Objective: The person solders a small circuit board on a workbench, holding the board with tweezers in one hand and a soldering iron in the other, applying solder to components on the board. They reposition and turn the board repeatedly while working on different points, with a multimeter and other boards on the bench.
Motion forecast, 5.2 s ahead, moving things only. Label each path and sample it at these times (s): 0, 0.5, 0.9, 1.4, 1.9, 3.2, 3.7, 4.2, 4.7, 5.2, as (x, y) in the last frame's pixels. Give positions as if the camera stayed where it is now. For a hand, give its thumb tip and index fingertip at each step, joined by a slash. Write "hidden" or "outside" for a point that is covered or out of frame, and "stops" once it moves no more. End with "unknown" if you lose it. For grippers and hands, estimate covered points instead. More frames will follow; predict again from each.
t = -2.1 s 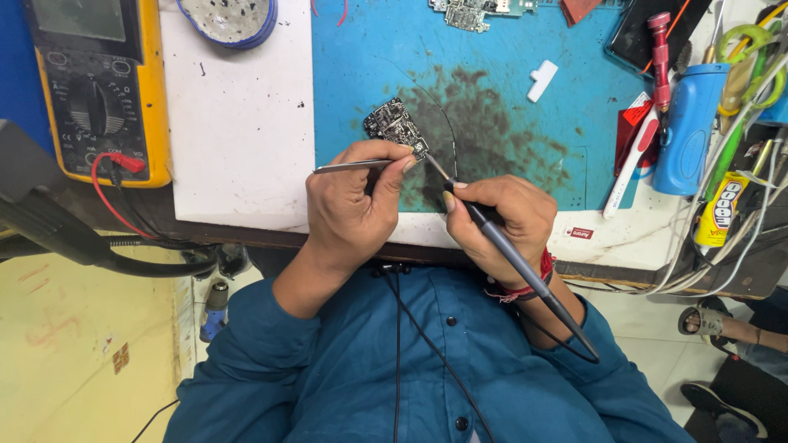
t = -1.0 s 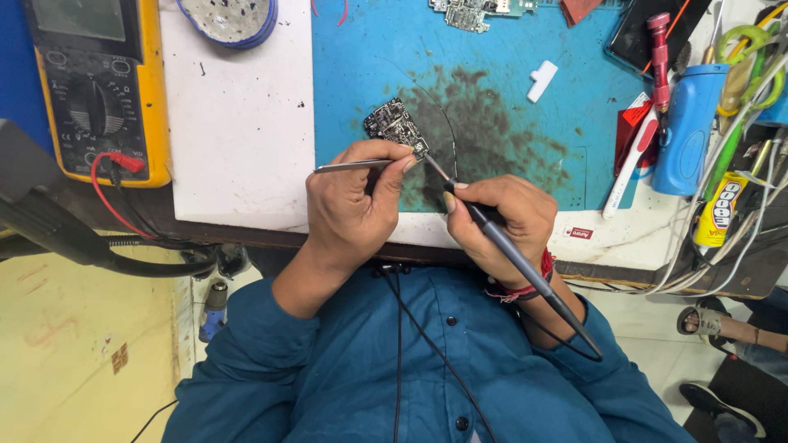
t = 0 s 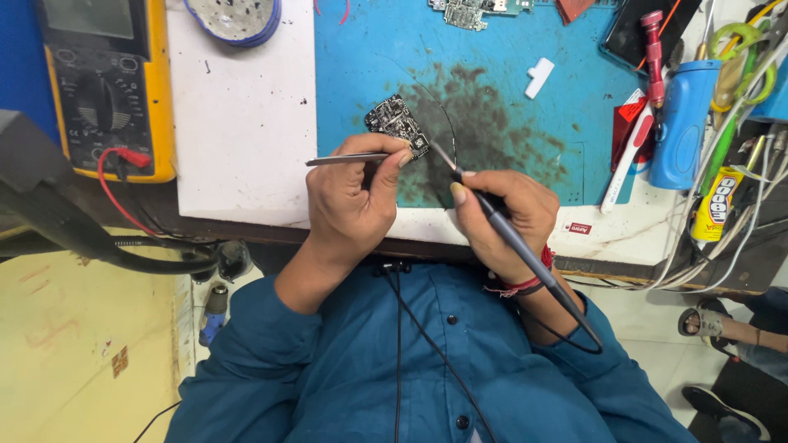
small black circuit board: (396, 126) (385, 115) (383, 121) (388, 129) (413, 131) (422, 139) stops
metal tweezers: (356, 158) (277, 158) (263, 164) (250, 159) (302, 131) (345, 137) (342, 136) (352, 133) stops
gray soldering iron: (511, 235) (426, 173) (415, 168) (409, 165) (491, 178) (500, 252) (500, 251) (502, 251) (508, 247) (507, 246)
left hand: (404, 152)/(397, 144) (325, 146)/(312, 132) (309, 150)/(293, 138) (298, 144)/(280, 133) (357, 126)/(344, 113) (392, 137)/(383, 138) (390, 139)/(382, 136) (396, 139)/(385, 138) stops
right hand: (457, 186)/(469, 177) (417, 160)/(397, 107) (404, 158)/(387, 100) (384, 156)/(383, 93) (457, 145)/(496, 96) (439, 207)/(450, 202) (445, 203)/(459, 193) (442, 202)/(452, 195) (443, 197)/(452, 194) (440, 195)/(450, 193)

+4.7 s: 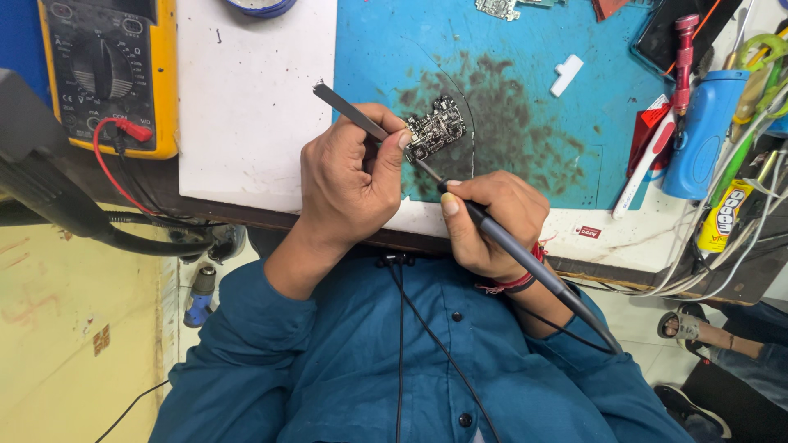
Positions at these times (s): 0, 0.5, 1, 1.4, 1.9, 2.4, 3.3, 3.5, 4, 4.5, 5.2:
small black circuit board: (435, 128) (434, 127) (434, 125) (433, 125) (433, 124) (433, 126) (405, 131) (407, 125) (439, 126) (442, 131) (445, 131)
metal tweezers: (361, 119) (363, 120) (359, 121) (356, 119) (350, 118) (348, 117) (333, 178) (323, 185) (331, 116) (346, 125) (349, 125)
gray soldering iron: (510, 245) (508, 244) (504, 248) (499, 248) (499, 249) (499, 250) (435, 179) (442, 176) (501, 204) (516, 225) (505, 233)
left hand: (405, 128)/(394, 130) (406, 130)/(395, 132) (406, 129)/(398, 129) (404, 126)/(397, 128) (400, 123)/(393, 122) (398, 121)/(391, 119) (374, 153)/(362, 137) (369, 158)/(359, 137) (383, 112)/(368, 104) (395, 122)/(381, 119) (398, 120)/(382, 114)
right hand: (447, 191)/(457, 188) (444, 189)/(455, 187) (441, 190)/(454, 187) (441, 190)/(452, 187) (442, 192)/(452, 188) (442, 192)/(450, 189) (435, 159)/(414, 108) (427, 147)/(422, 108) (458, 157)/(484, 107) (451, 173)/(466, 164) (433, 177)/(451, 167)

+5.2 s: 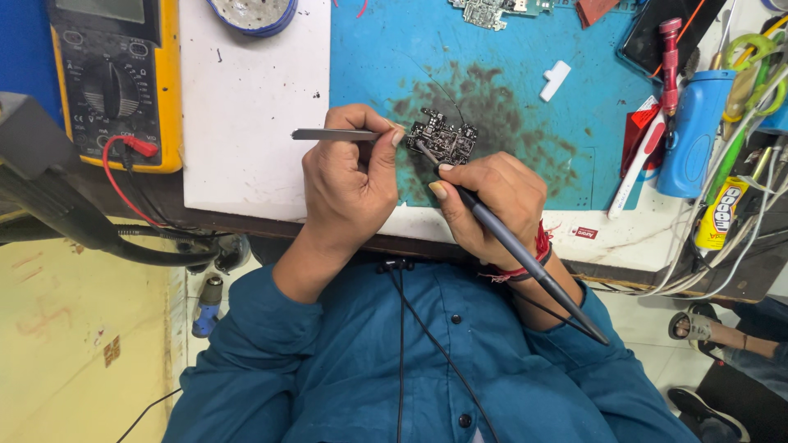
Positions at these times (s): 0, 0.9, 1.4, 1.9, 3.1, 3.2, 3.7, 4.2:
right hand: (432, 183)/(449, 173) (432, 184)/(445, 177) (433, 185)/(443, 179) (434, 184)/(447, 176) (446, 181)/(470, 168) (444, 181)/(468, 166) (429, 190)/(449, 176) (426, 191)/(446, 178)

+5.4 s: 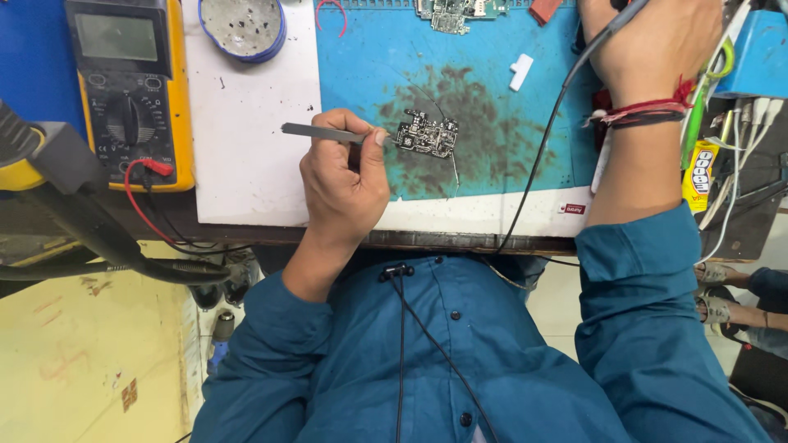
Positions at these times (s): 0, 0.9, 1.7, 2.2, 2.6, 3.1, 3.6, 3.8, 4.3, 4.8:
gray soldering iron: (625, 15) (664, 47) (677, 34) (679, 40) (701, 76) (526, 190) (511, 214) stops
red precision screwdriver: hidden (644, 16) (627, 10) (664, 20) (665, 18) stops
right hand: (605, 2)/outside (651, 58)/(702, 20) (648, 21)/(661, 9) (691, 24)/(699, 14) (682, 41)/(691, 10) (465, 156)/(467, 148) (444, 169)/(449, 169) (443, 169)/(447, 169) (442, 171)/(448, 173) (441, 173)/(449, 176)

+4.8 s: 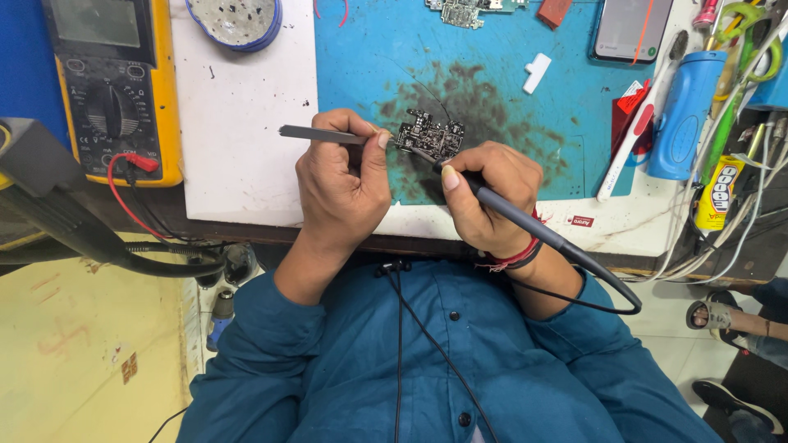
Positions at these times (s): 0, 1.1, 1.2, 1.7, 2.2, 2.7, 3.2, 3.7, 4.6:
gray soldering iron: (512, 215) (508, 215) (509, 215) (508, 215) (503, 215) (616, 115) (648, 21) (641, 20) (520, 199)
right hand: (446, 169)/(454, 172) (444, 168)/(452, 171) (442, 168)/(450, 172) (443, 169)/(450, 171) (435, 168)/(441, 167) (595, 72)/(627, 43) (610, 27)/outside (618, 9)/outside (453, 154)/(455, 148)

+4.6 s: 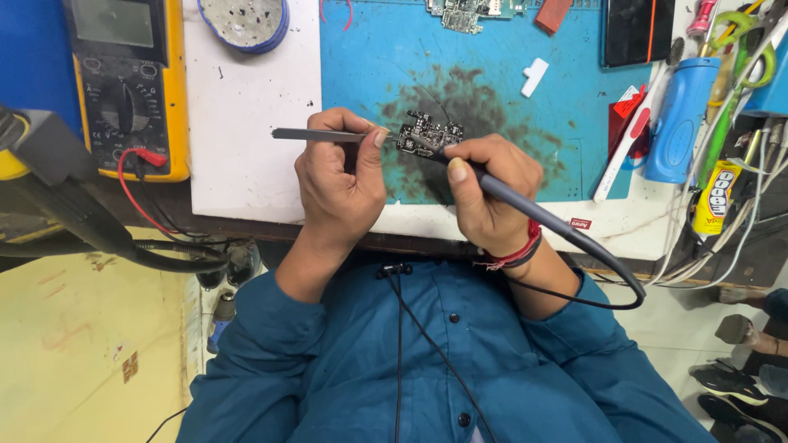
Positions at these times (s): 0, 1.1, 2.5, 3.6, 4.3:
small black circuit board: (430, 137) (433, 140) (421, 147) (432, 153) (431, 153)
metal tweezers: (332, 135) (342, 138) (344, 139) (364, 152) (364, 153)
gray soldering iron: (520, 203) (523, 204) (465, 206) (527, 212) (525, 211)
left hand: (381, 130)/(359, 125) (388, 134)/(369, 128) (388, 134)/(368, 127) (408, 146)/(394, 140) (408, 146)/(394, 140)
right hand: (454, 157)/(456, 152) (458, 158)/(464, 161) (427, 160)/(439, 129) (464, 167)/(468, 167) (464, 166)/(468, 166)

